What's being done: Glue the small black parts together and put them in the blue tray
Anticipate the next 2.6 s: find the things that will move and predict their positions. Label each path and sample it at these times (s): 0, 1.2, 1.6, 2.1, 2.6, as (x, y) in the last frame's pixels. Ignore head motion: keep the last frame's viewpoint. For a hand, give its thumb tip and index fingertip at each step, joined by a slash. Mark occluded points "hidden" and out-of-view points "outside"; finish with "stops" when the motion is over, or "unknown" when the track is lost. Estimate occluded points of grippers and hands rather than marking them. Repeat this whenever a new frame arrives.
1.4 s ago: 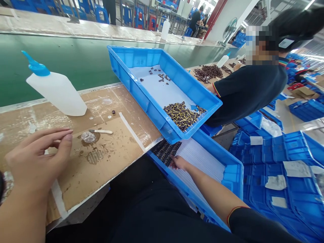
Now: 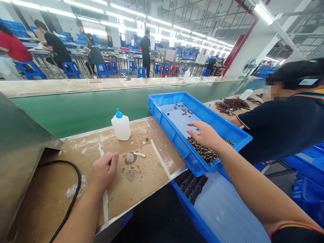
handful of small black and yellow parts: hidden (199, 133) (169, 121) (141, 139) (140, 140)
right hand: (187, 136)/(186, 130) (195, 129)/(195, 130) (163, 117)/(162, 119) (140, 142)/(139, 138) (138, 146)/(137, 137)

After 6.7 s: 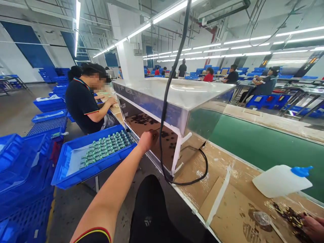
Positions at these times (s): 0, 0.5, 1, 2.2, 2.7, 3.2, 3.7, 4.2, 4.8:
small black shell part: hidden hidden hidden (271, 191) (264, 186) (260, 178) stops
small black and yellow part: hidden hidden hidden (293, 208) (279, 208) (276, 211) (276, 213) (274, 212) (270, 210)

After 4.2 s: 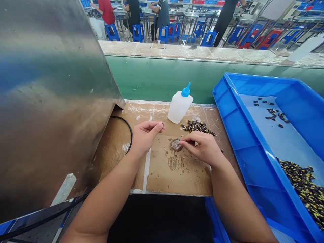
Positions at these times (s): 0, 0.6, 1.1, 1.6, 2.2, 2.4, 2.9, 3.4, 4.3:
small black shell part: (163, 124) (164, 124) (164, 124) (164, 125) (165, 127) (168, 129) (171, 132) (172, 133) (174, 133)
small black and yellow part: (179, 143) (177, 143) (176, 142) (175, 142) (180, 138) (182, 137) (177, 135) stops
left hand: (163, 124)/(162, 125) (164, 125)/(163, 126) (164, 125)/(163, 126) (163, 125)/(163, 126) (166, 126)/(162, 128) (170, 129)/(166, 129) (171, 133)/(169, 131) stops
right hand: (180, 142)/(182, 145) (179, 142)/(183, 145) (177, 140)/(182, 144) (177, 141)/(182, 145) (182, 137)/(183, 140) (183, 139)/(182, 136) (181, 140)/(179, 137) stops

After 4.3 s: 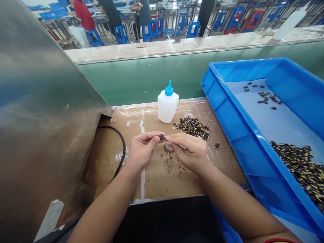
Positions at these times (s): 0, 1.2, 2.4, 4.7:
left hand: (161, 138)/(159, 136) (161, 143)/(165, 132) unknown
right hand: (170, 143)/(165, 142) (173, 142)/(167, 138) (277, 219)/(275, 211) (251, 222)/(264, 234)

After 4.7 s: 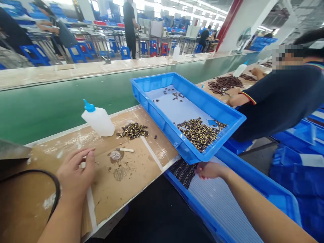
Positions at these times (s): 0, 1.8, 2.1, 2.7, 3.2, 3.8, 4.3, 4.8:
small black shell part: hidden hidden hidden hidden (13, 230) (86, 155) stops
small black and yellow part: hidden (110, 151) (111, 157) (109, 160) (112, 154) (103, 146) (94, 162) (98, 158)
right hand: (191, 181)/(197, 183) (109, 150)/(109, 148) (113, 156)/(111, 158) (113, 157)/(110, 161) (113, 151)/(111, 153) (103, 147)/(105, 145) (95, 160)/(94, 159) (99, 154)/(101, 154)

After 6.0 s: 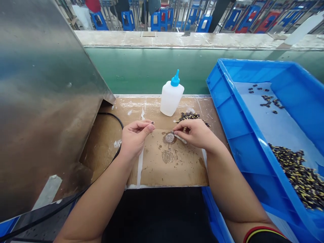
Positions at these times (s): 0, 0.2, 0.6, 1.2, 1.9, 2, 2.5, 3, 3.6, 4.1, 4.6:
small black shell part: (152, 123) (153, 123) (154, 128) (158, 125) (155, 125) (156, 125) (155, 127) (157, 129) (159, 129) (160, 128) (161, 127)
small black and yellow part: (174, 132) (175, 129) (163, 131) (166, 125) (162, 131) (163, 131) (162, 130) (162, 129) (162, 130) (162, 129) (163, 127)
left hand: (155, 126)/(150, 126) (154, 127)/(149, 126) (155, 129)/(150, 133) (160, 130)/(156, 127) (158, 129)/(152, 128) (159, 129)/(152, 127) (156, 131)/(149, 129) (159, 132)/(153, 129) (160, 134)/(155, 130) (160, 133)/(156, 129) (161, 132)/(159, 128)
right hand: (176, 132)/(174, 133) (177, 129)/(176, 130) (167, 133)/(164, 129) (168, 125)/(165, 125) (166, 134)/(161, 130) (167, 133)/(162, 129) (166, 135)/(164, 133) (166, 134)/(164, 132) stops

